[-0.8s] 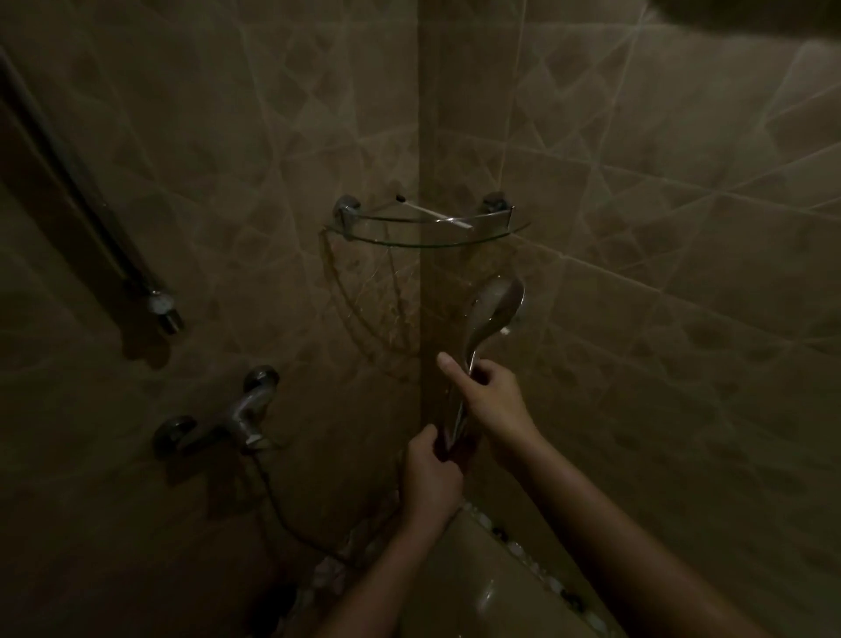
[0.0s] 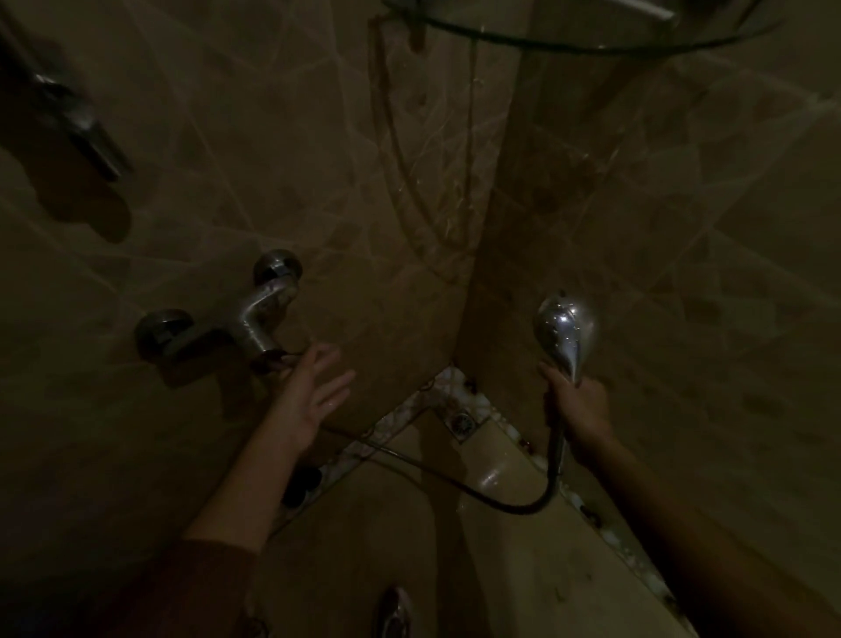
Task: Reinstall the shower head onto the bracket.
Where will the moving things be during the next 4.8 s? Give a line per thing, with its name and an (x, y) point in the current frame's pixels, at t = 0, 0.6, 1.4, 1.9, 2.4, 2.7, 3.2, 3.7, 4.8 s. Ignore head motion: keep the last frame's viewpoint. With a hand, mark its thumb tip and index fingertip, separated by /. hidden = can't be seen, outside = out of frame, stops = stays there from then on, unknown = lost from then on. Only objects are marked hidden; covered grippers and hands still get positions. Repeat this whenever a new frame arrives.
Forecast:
chrome handheld shower head with hose: (566, 353) (593, 361) (596, 362) (577, 357) (545, 328) (540, 326) (629, 252) outside hidden
chrome faucet lever: (279, 359) (285, 368) (282, 379) (271, 376) (263, 357) (271, 357) (276, 369) (276, 369) hidden
left hand: (320, 345)/(332, 347) (314, 354)/(334, 370) (307, 374)/(314, 375) (303, 372)/(316, 375) (309, 361)/(317, 360) (315, 364)/(329, 362) (533, 418)/(527, 401) (562, 323)/(548, 249) unknown
right hand: (538, 367)/(544, 387) (559, 375)/(570, 391) (556, 375)/(575, 395) (539, 373)/(551, 389) (514, 346)/(524, 364) (512, 352)/(527, 369) (558, 290)/(598, 320) unknown

